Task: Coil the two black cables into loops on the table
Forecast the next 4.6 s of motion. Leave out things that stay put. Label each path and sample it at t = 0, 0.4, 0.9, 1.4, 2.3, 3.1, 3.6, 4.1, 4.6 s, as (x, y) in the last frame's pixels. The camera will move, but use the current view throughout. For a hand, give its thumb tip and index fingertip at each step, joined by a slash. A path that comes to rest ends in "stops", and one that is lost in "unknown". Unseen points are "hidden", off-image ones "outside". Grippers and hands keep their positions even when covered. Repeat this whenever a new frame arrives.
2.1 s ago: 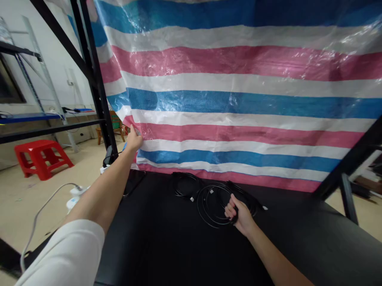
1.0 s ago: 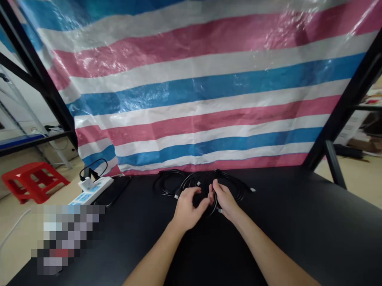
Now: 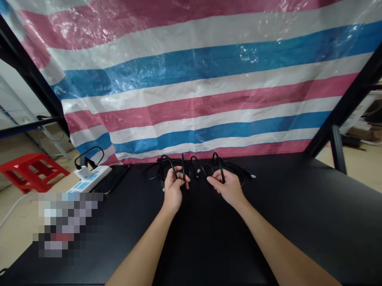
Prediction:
black cable with silver plugs: (194, 167) (197, 167) (199, 175) (202, 162) (198, 157) (203, 162) (207, 164) (199, 172) (199, 175)
left hand: (183, 181)/(180, 170) (166, 166)/(173, 170) (161, 169)/(164, 174) (123, 168)/(122, 172) (135, 166)/(134, 170) (151, 167)/(154, 177) (173, 165)/(174, 177) (182, 169)/(179, 180) (188, 174)/(183, 176)
right hand: (206, 177)/(213, 180) (234, 159)/(226, 171) (258, 155)/(251, 162) (293, 155)/(291, 162) (250, 153)/(249, 163) (235, 159)/(235, 173) (221, 162)/(230, 174) (211, 164)/(215, 181) (216, 163)/(214, 180)

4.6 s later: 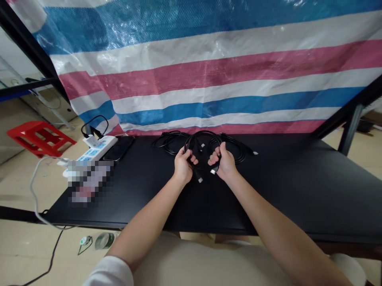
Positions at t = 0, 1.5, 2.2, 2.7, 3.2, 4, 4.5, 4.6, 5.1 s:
black cable with silver plugs: (204, 148) (182, 147) (175, 140) (173, 141) (174, 143) (176, 142) (176, 143) (176, 143) (180, 143)
black cable with silver plugs: (234, 149) (234, 149) (234, 149) (234, 149) (234, 149) (234, 149) (234, 149) (234, 149) (225, 148)
left hand: (193, 146)/(189, 149) (174, 147)/(176, 153) (167, 142)/(165, 138) (163, 146)/(163, 141) (171, 146)/(174, 145) (187, 156)/(185, 152) (188, 157)/(187, 151) (189, 157)/(187, 150) (181, 155)/(186, 155)
right hand: (223, 138)/(218, 153) (190, 142)/(200, 147) (185, 130)/(188, 141) (181, 130)/(186, 137) (185, 135)/(186, 135) (189, 139)/(186, 137) (190, 136)/(186, 131) (194, 135)/(190, 132) (240, 140)/(236, 138)

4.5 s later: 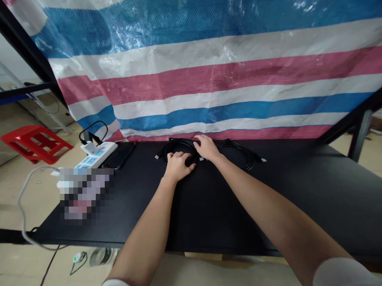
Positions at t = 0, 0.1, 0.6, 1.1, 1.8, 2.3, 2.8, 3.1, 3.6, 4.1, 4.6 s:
black cable with silver plugs: (181, 150) (183, 151) (190, 152) stops
black cable with silver plugs: (235, 155) (235, 155) (231, 155) (231, 155) (231, 155) (235, 156) (235, 157) (234, 157) (240, 162) (237, 162) (236, 172)
left hand: (193, 165)/(192, 158) (194, 165)/(192, 157) (186, 163)/(191, 162) (188, 158)/(188, 157) (176, 152)/(178, 150) (183, 155)/(184, 150) (183, 155)/(184, 151) (183, 156)/(184, 151) (205, 162)/(200, 146) (206, 161)/(206, 164) (195, 154)/(190, 163)
right hand: (194, 142)/(190, 137) (199, 141)/(194, 138) (248, 147)/(243, 144) (252, 151)/(253, 147) (248, 152)/(247, 152) (256, 148)/(252, 149) (254, 154)/(252, 154) (255, 155)/(252, 156) (249, 148)/(248, 149) (273, 135)/(270, 136) (249, 157)/(244, 155)

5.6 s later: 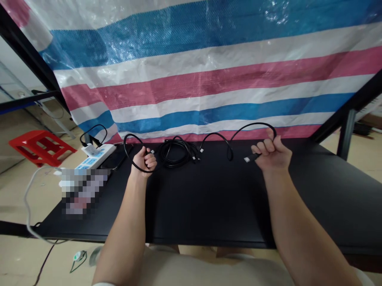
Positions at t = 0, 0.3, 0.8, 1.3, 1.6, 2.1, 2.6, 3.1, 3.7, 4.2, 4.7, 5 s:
black cable with silver plugs: (203, 143) (202, 143) (197, 145) (199, 136) (205, 137) (207, 141) (208, 141) (215, 149) (199, 154) (199, 161) (198, 165) (198, 169)
left hand: (144, 148)/(145, 151) (132, 150)/(135, 153) (137, 143)/(141, 149) (130, 145)/(133, 150) (146, 145)/(148, 149) (140, 148)/(140, 151) (172, 144)/(175, 149) (187, 149)/(185, 165) (185, 147)/(186, 156) (183, 156)/(182, 145) (181, 157)/(185, 148) (186, 161)/(185, 158)
right hand: (275, 130)/(268, 134) (282, 131)/(276, 138) (226, 150)/(245, 141) (265, 132)/(259, 144) (242, 135)/(256, 143) (249, 130)/(254, 147) (202, 160)/(221, 157) (230, 142)/(236, 157) (204, 149)/(214, 160) (201, 152)/(208, 162) (211, 143)/(210, 161) (206, 149)/(209, 162)

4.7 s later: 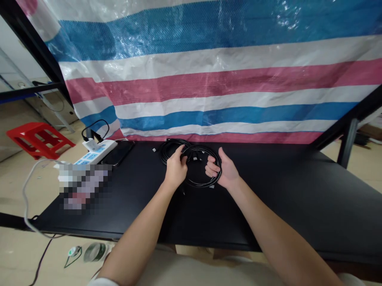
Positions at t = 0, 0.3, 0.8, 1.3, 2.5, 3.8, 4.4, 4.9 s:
black cable with silver plugs: (201, 165) (201, 169) (199, 172) (196, 167) (190, 168) (175, 149) stops
left hand: (184, 157)/(188, 148) (189, 161)/(188, 157) (196, 156)/(189, 160) (184, 144)/(177, 162) (189, 167)/(172, 172) (166, 154)/(167, 149) (152, 158)/(151, 150) (154, 156)/(155, 154)
right hand: (215, 144)/(213, 162) (210, 149)/(213, 162) (210, 149)/(211, 162) (202, 157)/(209, 166) (196, 167)/(205, 172) (184, 144)/(187, 143) (183, 143)/(184, 140) (169, 168)/(170, 164)

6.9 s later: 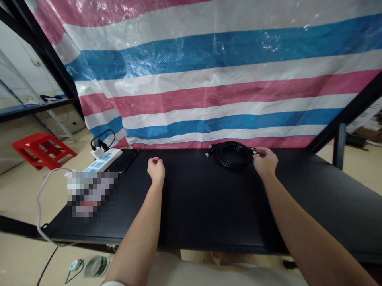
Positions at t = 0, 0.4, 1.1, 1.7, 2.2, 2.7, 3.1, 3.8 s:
black cable with silver plugs: (233, 153) (234, 153) (233, 150) (232, 148) (219, 148) (197, 160) (175, 174) (180, 176)
left hand: (159, 161)/(158, 160) (166, 162)/(166, 160) (169, 162)/(170, 160) (179, 161)/(177, 157) (191, 159)/(191, 164) (143, 154)/(152, 166) stops
right hand: (254, 156)/(252, 149) (230, 160)/(229, 157) unknown

